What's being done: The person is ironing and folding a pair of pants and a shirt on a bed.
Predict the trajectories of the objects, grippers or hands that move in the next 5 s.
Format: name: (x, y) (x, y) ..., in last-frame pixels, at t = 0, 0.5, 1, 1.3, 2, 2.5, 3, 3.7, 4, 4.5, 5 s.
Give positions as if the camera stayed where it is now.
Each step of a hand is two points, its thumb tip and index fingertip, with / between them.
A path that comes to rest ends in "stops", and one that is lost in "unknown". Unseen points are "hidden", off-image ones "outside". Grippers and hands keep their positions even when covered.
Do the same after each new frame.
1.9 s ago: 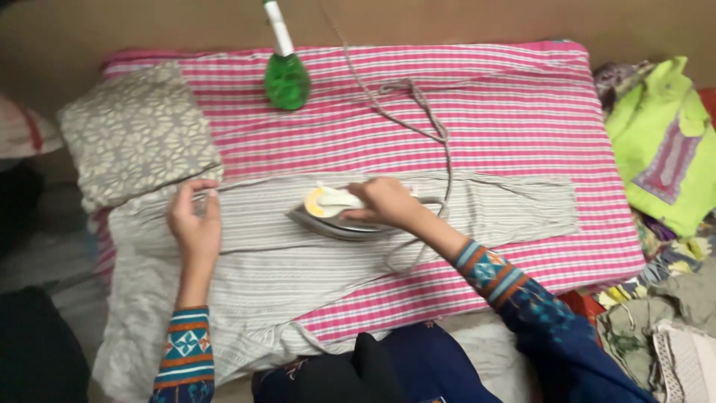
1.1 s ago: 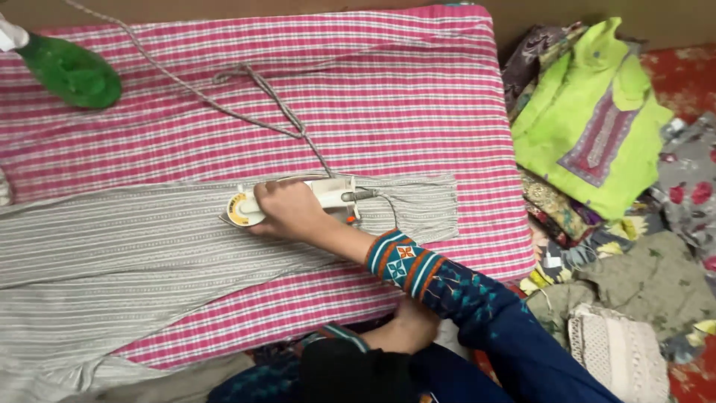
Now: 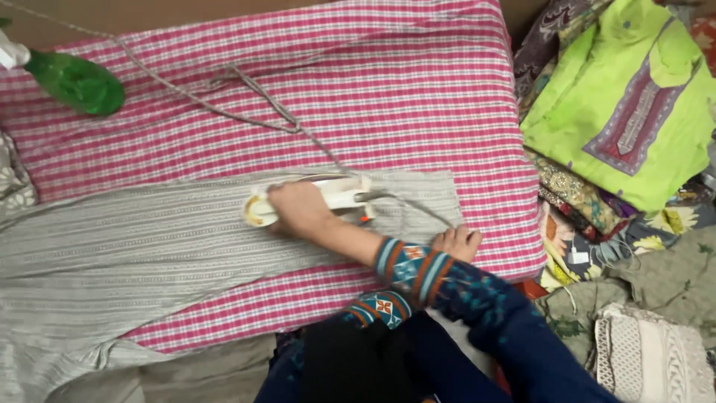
white clothes iron: (308, 204) (435, 210) (423, 216) (424, 200) (360, 193) (300, 182) (296, 208) (417, 224) (350, 243) (225, 273) (271, 254)
grey striped pants: (157, 252) (157, 252) (158, 253) (157, 258) (146, 256) (138, 260) (113, 260) (139, 247) (134, 253) (112, 261) (127, 258)
left hand: (474, 249)/(473, 238) (302, 218)/(315, 213) (293, 163)/(289, 163) (313, 162)/(312, 165) (288, 169)/(282, 170) (204, 171)/(214, 167) (124, 265)/(122, 264) (144, 305)/(144, 306) (118, 315)/(113, 307) (118, 314)/(108, 308) (140, 317)/(133, 318)
right hand: (272, 230)/(278, 204) (400, 216)/(422, 193) (411, 247)/(416, 216) (403, 180)/(435, 170) (339, 208)/(353, 173) (279, 192)/(293, 162) (279, 222)/(290, 191) (421, 231)/(430, 196) (360, 262)/(366, 228) (240, 293)/(242, 259) (283, 270)/(287, 226)

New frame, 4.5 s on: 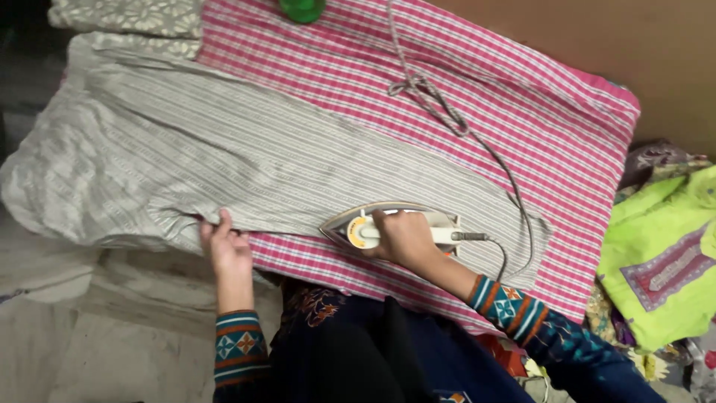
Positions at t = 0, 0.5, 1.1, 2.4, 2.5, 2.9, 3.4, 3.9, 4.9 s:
white clothes iron: (389, 233) (424, 235) (523, 260) (625, 117) (630, 123) (619, 133) (602, 120) stops
grey striped pants: (246, 162) (256, 167) (264, 170) (320, 183) (320, 183) (320, 183) (277, 173) (202, 151) (144, 187)
left hand: (225, 213)/(213, 202) (237, 225)/(229, 223) (239, 216)/(230, 245) (413, 178)/(381, 150) (413, 176)/(380, 148) (418, 174)/(388, 144) (137, 120)/(114, 98) (86, 93)/(50, 81) (70, 156)/(71, 151)
right hand: (365, 253)/(381, 224) (400, 252)/(420, 215) (502, 263)/(525, 242) (626, 128)/(635, 125) (634, 146)/(627, 140) (622, 154)/(622, 143) (517, 250)/(555, 260) (247, 137)/(260, 128) (332, 207)/(338, 194)

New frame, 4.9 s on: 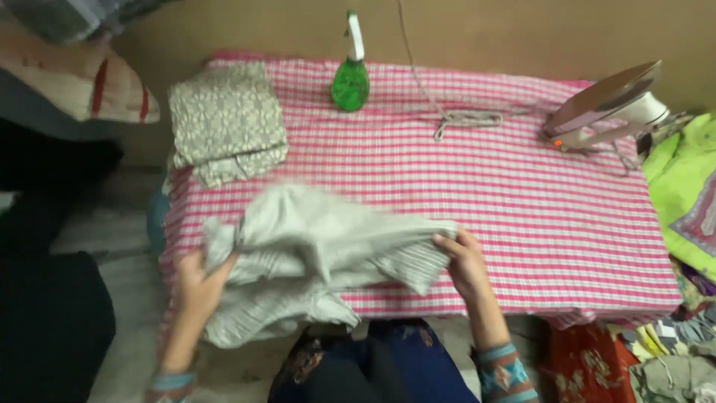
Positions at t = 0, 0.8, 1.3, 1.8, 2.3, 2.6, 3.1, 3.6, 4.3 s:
grey striped pants: (313, 252) (301, 195) (286, 201) (298, 209) (309, 214) (348, 195) (409, 196) (362, 197) (340, 200)
left hand: (234, 253)/(232, 250) (229, 201)/(208, 202) (167, 195)/(170, 190) (321, 242)/(352, 235) (327, 183)/(326, 178) (357, 153)/(353, 150) (299, 206)/(272, 187) (219, 298)/(207, 295) (239, 275)/(223, 281)
right hand: (436, 237)/(434, 226) (350, 285)/(353, 282) (370, 352)/(366, 348) (408, 308)/(401, 295) (463, 373)/(484, 375) (635, 358)/(631, 352) (639, 240)/(681, 236) (627, 260)/(634, 265) (371, 130)/(379, 103)

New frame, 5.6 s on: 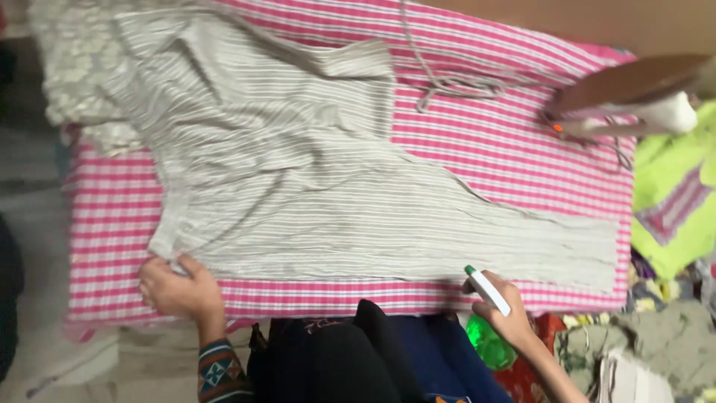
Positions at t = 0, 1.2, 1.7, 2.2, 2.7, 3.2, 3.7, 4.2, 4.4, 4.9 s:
white clothes iron: (626, 101) (626, 101) (626, 101) (626, 101) (626, 101) (628, 163) (625, 275) (611, 251) (582, 246) (494, 208)
grey striped pants: (313, 179) (413, 199) (413, 199) (413, 199) (413, 199) (413, 199) (353, 167) (341, 161) (338, 166) (328, 160)
green spray bottle: (491, 327) (564, 342) (516, 156) (479, 27) (474, 36) stops
left hand: (182, 255)/(169, 262) (247, 285)/(221, 243) unknown
right hand: (475, 308)/(473, 295) (559, 313)/(561, 294) (510, 129)/(524, 94) (467, 49)/(507, 15) (630, 182)/(652, 169) (642, 178)/(654, 163) (614, 279)/(632, 270) (570, 256)/(607, 256) (539, 256)/(573, 246) (457, 217)/(488, 207)

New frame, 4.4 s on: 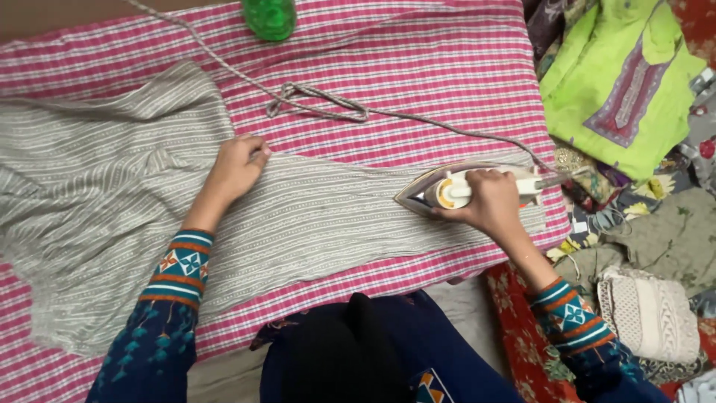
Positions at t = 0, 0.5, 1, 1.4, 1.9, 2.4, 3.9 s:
white clothes iron: (468, 193) (350, 190) (409, 218) (530, 196) (559, 219) (586, 206) (564, 158)
grey striped pants: (179, 201) (171, 198) (197, 201) (197, 201) (197, 201) (197, 201) (218, 206)
left hand: (269, 148)/(266, 149) (271, 158)/(269, 155) (307, 201)/(306, 197) (357, 271)/(361, 254) (354, 283)/(362, 280) (442, 179)/(442, 162) (401, 164)/(396, 160)
right hand: (435, 214)/(470, 192) (338, 204)/(370, 181) (405, 229)/(406, 188) (512, 183)/(540, 164) (557, 233)/(553, 199) (562, 226)/(568, 202) (500, 175)/(532, 149)

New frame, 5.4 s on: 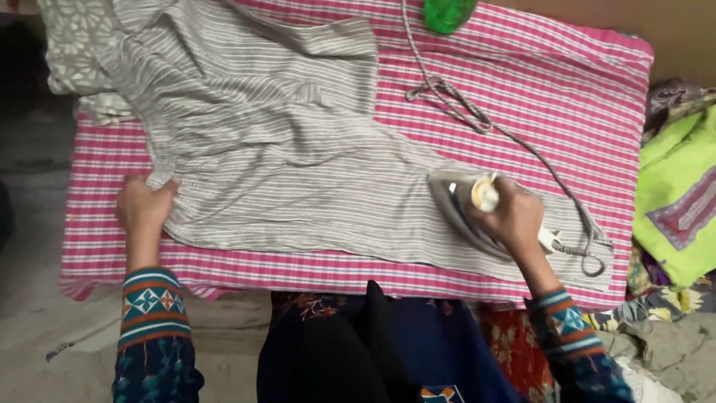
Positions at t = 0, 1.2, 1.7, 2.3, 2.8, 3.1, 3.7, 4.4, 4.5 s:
white clothes iron: (487, 213) (393, 192) (291, 227) (205, 209) (195, 205) (276, 211) (288, 219) (257, 215) (308, 213)
grey striped pants: (308, 151) (270, 151) (259, 158) (253, 151) (253, 151) (246, 144) (238, 148) (266, 153) (273, 147)
left hand: (175, 185)/(148, 190) (142, 190)/(141, 161) (132, 202)/(129, 162) (73, 193)/(65, 172) (87, 193)/(87, 183) (127, 192)/(106, 187) (121, 182)/(102, 181) (135, 162)/(125, 174) (157, 158)/(145, 170)
right hand: (466, 210)/(488, 184) (374, 175)/(397, 154) (262, 247)/(258, 213) (166, 229)/(160, 191) (155, 228)/(140, 192) (250, 230)/(244, 187) (265, 235)/(260, 196) (227, 228)/(224, 187) (278, 222)/(285, 182)

